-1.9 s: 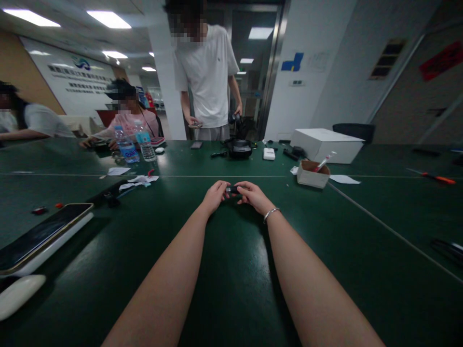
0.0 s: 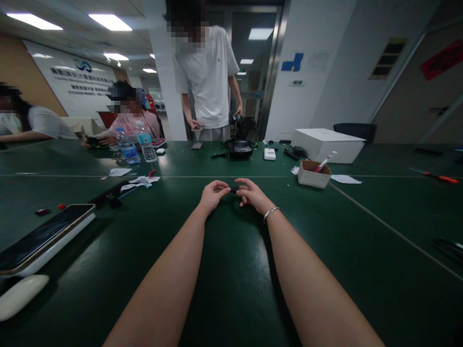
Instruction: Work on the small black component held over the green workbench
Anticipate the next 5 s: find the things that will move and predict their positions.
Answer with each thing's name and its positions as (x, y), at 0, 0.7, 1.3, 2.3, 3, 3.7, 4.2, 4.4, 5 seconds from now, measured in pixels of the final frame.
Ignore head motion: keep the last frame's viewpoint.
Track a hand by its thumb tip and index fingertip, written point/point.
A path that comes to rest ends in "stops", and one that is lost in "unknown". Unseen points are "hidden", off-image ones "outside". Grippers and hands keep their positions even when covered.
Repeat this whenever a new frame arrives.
left hand: (231, 189)/(227, 187) (231, 188)/(227, 186) (230, 187)/(228, 187) (228, 186)/(227, 195) (225, 183)/(224, 195) (223, 181)/(224, 196) (223, 181)/(224, 195) (230, 187)/(229, 191) (227, 185)/(228, 185)

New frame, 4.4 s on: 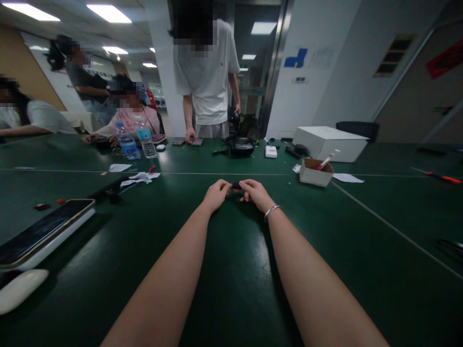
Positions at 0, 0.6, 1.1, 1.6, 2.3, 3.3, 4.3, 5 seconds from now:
right hand: (238, 182)/(239, 184) (236, 185)/(238, 184) (236, 186)/(236, 184) (238, 186)/(237, 184) (236, 185)/(237, 184) (238, 189)/(241, 175) (239, 184)/(239, 179) (239, 184)/(238, 182)

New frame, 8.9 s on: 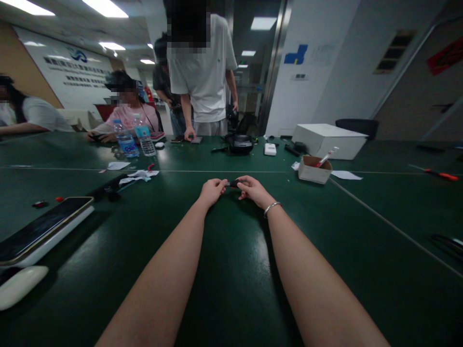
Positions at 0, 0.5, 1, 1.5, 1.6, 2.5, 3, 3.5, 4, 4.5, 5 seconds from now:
left hand: (226, 180)/(226, 188) (228, 182)/(227, 183) stops

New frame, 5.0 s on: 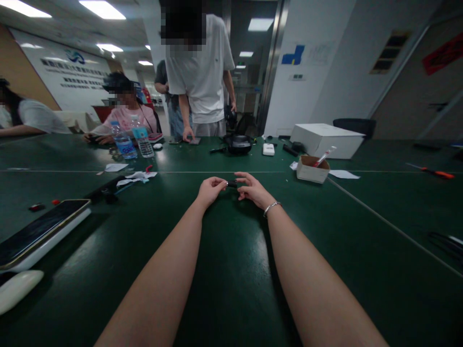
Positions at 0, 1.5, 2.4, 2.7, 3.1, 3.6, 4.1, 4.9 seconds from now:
left hand: (228, 183)/(226, 183) (227, 182)/(225, 183) (227, 182)/(224, 183) (230, 184)/(227, 184) (226, 179)/(225, 190) (220, 175)/(220, 188) stops

